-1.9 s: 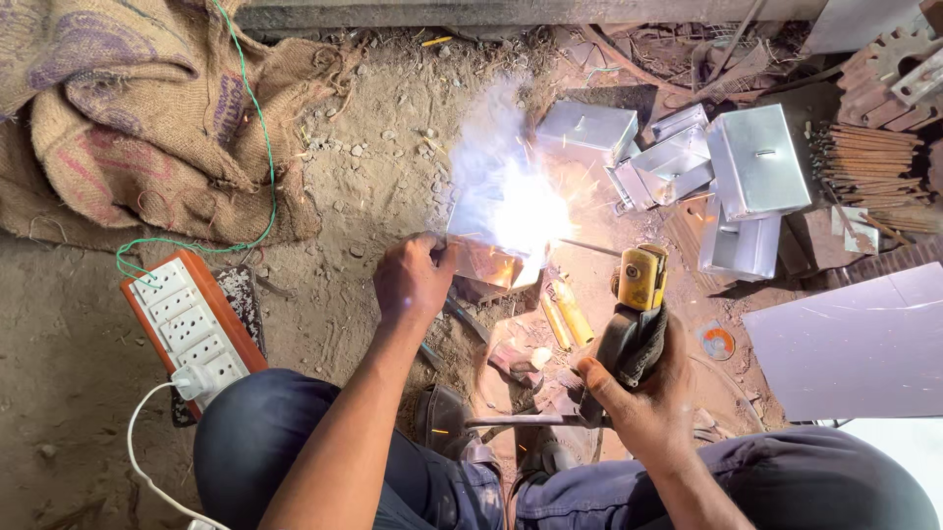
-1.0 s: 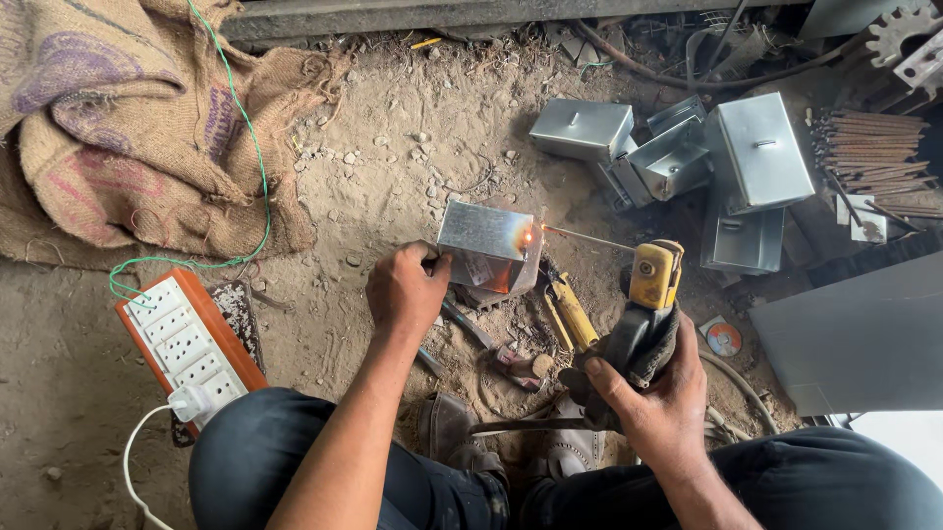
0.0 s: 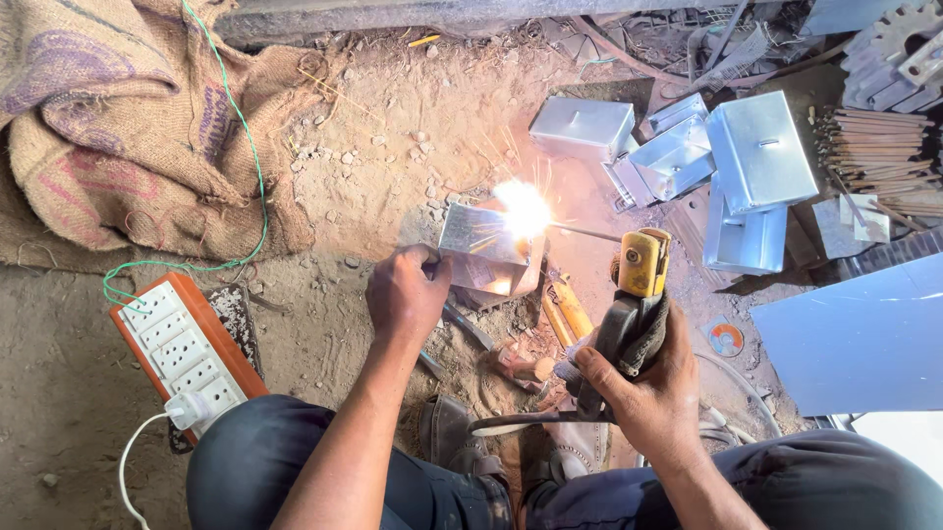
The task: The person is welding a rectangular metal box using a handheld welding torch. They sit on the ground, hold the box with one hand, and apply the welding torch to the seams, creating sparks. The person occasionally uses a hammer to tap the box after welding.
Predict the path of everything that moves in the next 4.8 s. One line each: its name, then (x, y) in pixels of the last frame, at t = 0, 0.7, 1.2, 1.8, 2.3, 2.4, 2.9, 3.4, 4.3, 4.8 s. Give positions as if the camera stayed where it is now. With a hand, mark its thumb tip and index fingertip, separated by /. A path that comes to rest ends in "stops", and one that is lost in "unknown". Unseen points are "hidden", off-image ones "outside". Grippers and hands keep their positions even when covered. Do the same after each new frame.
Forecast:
open rectangular galvanized metal box: (485, 244) (483, 247) (480, 244) (480, 245) (480, 241) (479, 240) (477, 243) (465, 244) (455, 241) (490, 223)
yellow and black welding electrode holder: (631, 302) (652, 302) (663, 300) (679, 310) (678, 308) (680, 308) (685, 309) (709, 326) (691, 335) (673, 336)
left hand: (445, 262)/(438, 265) (448, 258)/(439, 265) (443, 261)/(437, 264) (440, 258)/(433, 260) (439, 258)/(433, 263) (439, 258)/(433, 263) (439, 261)/(434, 261) (435, 265)/(424, 228) (448, 261)/(435, 259) (471, 235)/(456, 239)
right hand: (583, 352)/(625, 308) (598, 355)/(647, 305) (610, 352)/(653, 309) (635, 357)/(662, 315) (632, 353)/(661, 319) (632, 353)/(661, 316) (639, 353)/(667, 310) (665, 368)/(689, 332) (670, 362)/(674, 358) (665, 327)/(651, 330)

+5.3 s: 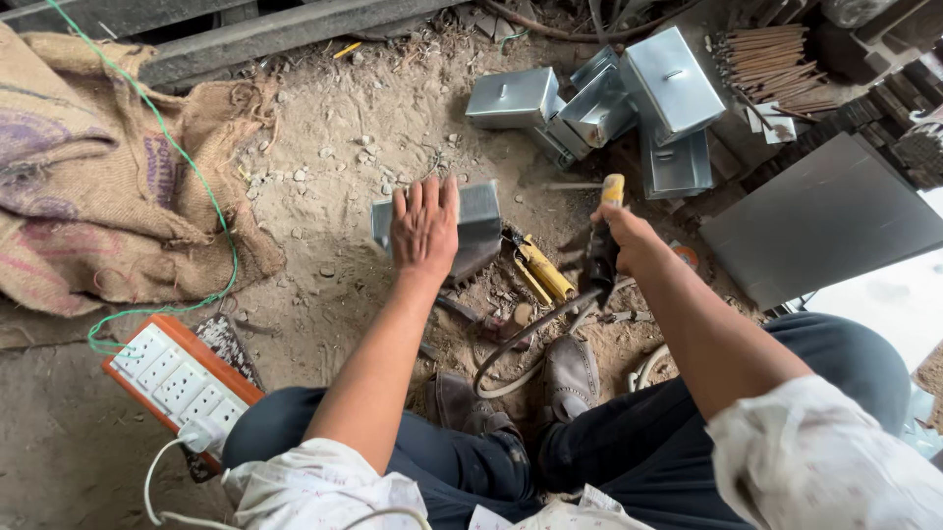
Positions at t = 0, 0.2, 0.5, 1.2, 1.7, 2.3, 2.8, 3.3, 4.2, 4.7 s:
yellow and black welding electrode holder: (606, 233) (609, 252) (600, 259) stops
small sledgehammer with wooden handle: (508, 324) (508, 324) (508, 324) (508, 324) (508, 324) (508, 324) (508, 324) (519, 336) (455, 361) (455, 361)
flat steel chisel: (427, 350) (427, 350) (427, 350) (427, 350) hidden hidden (547, 199) (627, 221) (608, 231) (510, 304)
left hand: (438, 202)/(444, 170) (443, 208)/(449, 182) (442, 218)/(449, 173) (429, 237)/(413, 190) (408, 233)/(397, 196) (389, 228)/(375, 194) (389, 205)/(387, 183) (527, 332)/(534, 327) (462, 242)/(458, 230) (474, 187)/(467, 177)
right hand: (593, 218)/(596, 225) (600, 239)/(604, 246) (601, 241)/(635, 239) (449, 342)/(452, 326) (422, 342)/(416, 330) (418, 336)/(387, 307) (571, 199)/(586, 190) (633, 224)/(622, 223) (602, 247)/(593, 243) (509, 306)/(502, 320)

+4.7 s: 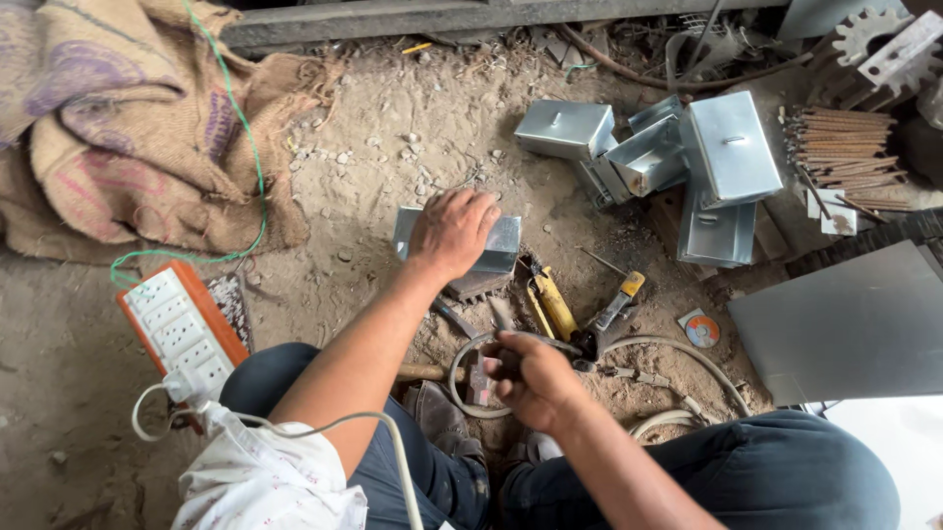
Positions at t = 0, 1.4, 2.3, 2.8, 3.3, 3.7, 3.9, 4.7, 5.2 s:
open rectangular galvanized metal box: (458, 240) (454, 243) (457, 242) (471, 243) stops
flat steel chisel: (505, 331) (463, 330) (470, 323) (496, 290) (503, 302) (516, 307) (541, 286) (560, 268) (571, 240)
left hand: (496, 208)/(493, 196) (500, 197)/(493, 203) (495, 198)/(496, 202) (512, 211)/(499, 228) (516, 209)/(491, 242) (515, 207)/(494, 244) (516, 207)/(496, 242) (506, 212)/(483, 241) (501, 212)/(477, 246)
right hand: (506, 332)/(496, 344) (475, 332)/(471, 347) (496, 329)/(493, 332) (503, 302)/(502, 304) (506, 301)/(505, 308) (518, 296)/(515, 306) (542, 286)/(536, 297) (571, 281)/(568, 287) (566, 264)/(568, 268)

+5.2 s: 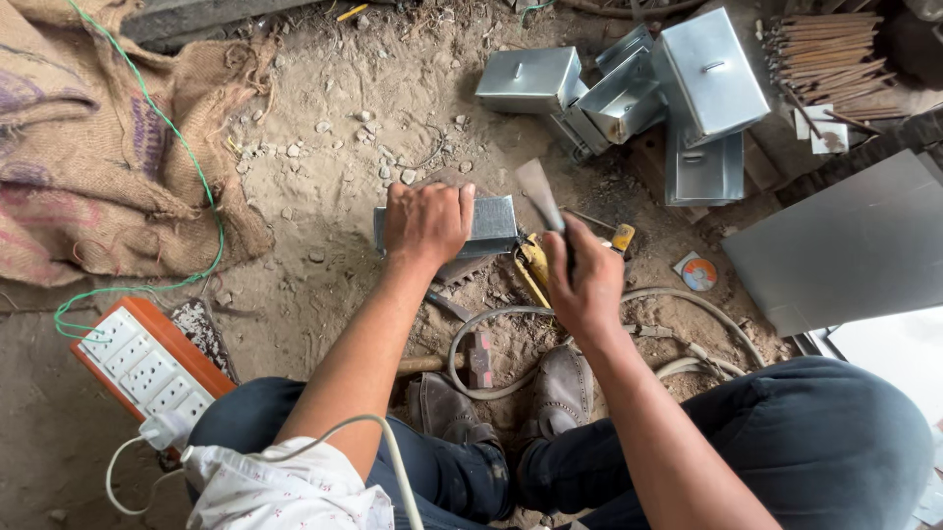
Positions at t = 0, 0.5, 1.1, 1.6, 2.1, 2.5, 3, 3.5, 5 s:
open rectangular galvanized metal box: (446, 227) (451, 230) (426, 225) (425, 229) (424, 228) (417, 244) (422, 233) stops
yellow and black welding electrode holder: (617, 247) (617, 247) (617, 247) (610, 272) (621, 264) (606, 265) (549, 283) (548, 257) (596, 280)
flat steel chisel: (547, 206) (529, 334) (527, 365) stops
left hand: (469, 189)/(450, 229) (494, 257)/(474, 187) (431, 224)/(446, 190) (445, 253)/(453, 194) (439, 252)/(449, 197) (472, 256)/(481, 201) (568, 357)/(543, 318) (532, 322)/(534, 307) (565, 377)/(566, 311)
right hand: (545, 234)/(548, 238) (527, 344)/(512, 354) (583, 265)/(570, 266) (604, 265)/(639, 288) (615, 249)/(616, 256) (599, 250)/(603, 257) (608, 292)/(559, 291) (598, 292)/(619, 235) (578, 318)/(599, 287)

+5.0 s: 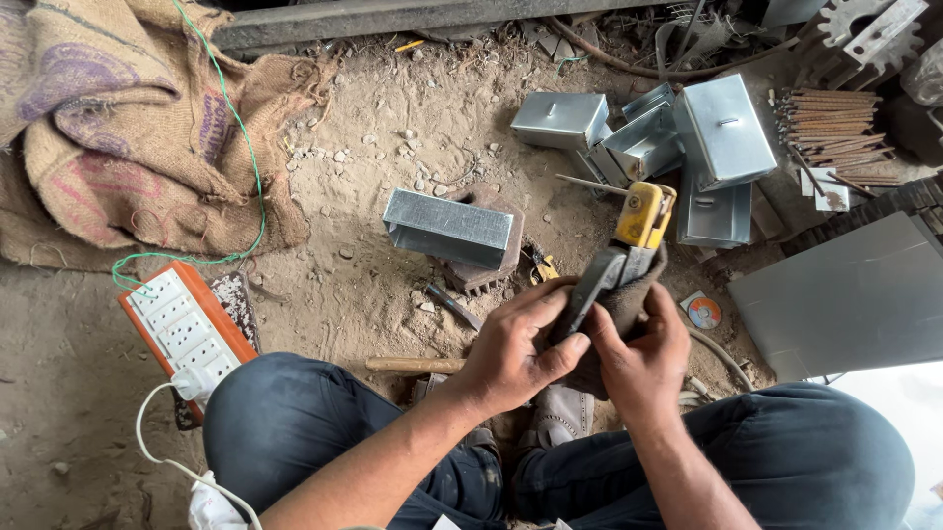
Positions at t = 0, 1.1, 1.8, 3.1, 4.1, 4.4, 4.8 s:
yellow and black welding electrode holder: (619, 262) (596, 312) (592, 306) (587, 310) stops
left hand: (585, 341)/(587, 293) (475, 296)/(471, 245) (462, 298)/(469, 234) (442, 295)/(467, 236) stops
right hand: (595, 306)/(616, 281) (553, 356)/(593, 327) (552, 357)/(590, 326) (549, 360)/(589, 323) (547, 359)/(592, 313) (548, 357)/(589, 318) (548, 357)/(584, 320)

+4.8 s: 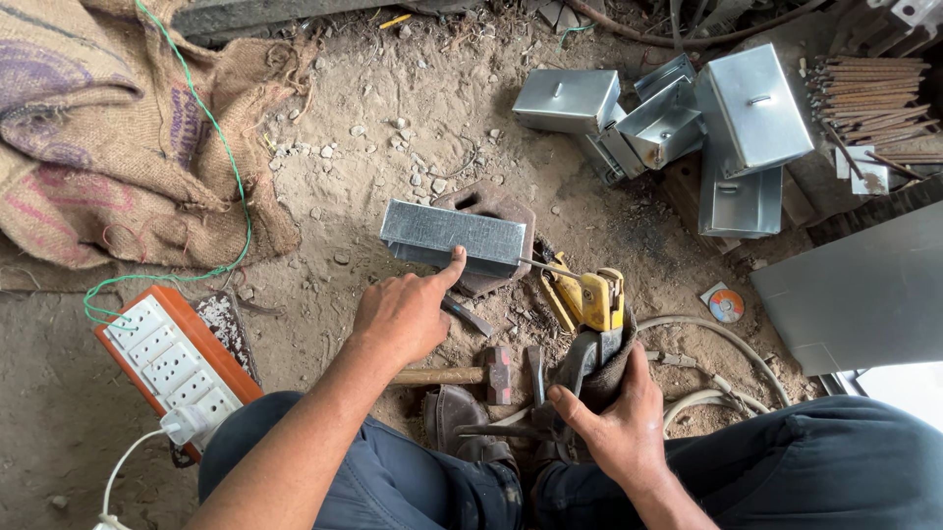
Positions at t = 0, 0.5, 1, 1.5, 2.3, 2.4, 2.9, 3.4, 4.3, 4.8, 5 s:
yellow and black welding electrode holder: (594, 336) (598, 335) (606, 335) (596, 335) (596, 336) (601, 335) (593, 339) (600, 337) (613, 333) (607, 325) (607, 319)
right hand: (555, 389)/(595, 343) (557, 386)/(599, 343) (560, 388)/(604, 345) (554, 388)/(595, 343) (558, 390)/(597, 347) (556, 389)/(597, 347) (553, 389)/(596, 351) (561, 389)/(600, 345) (569, 385)/(608, 345) (564, 376)/(600, 334) (563, 371)/(601, 332)

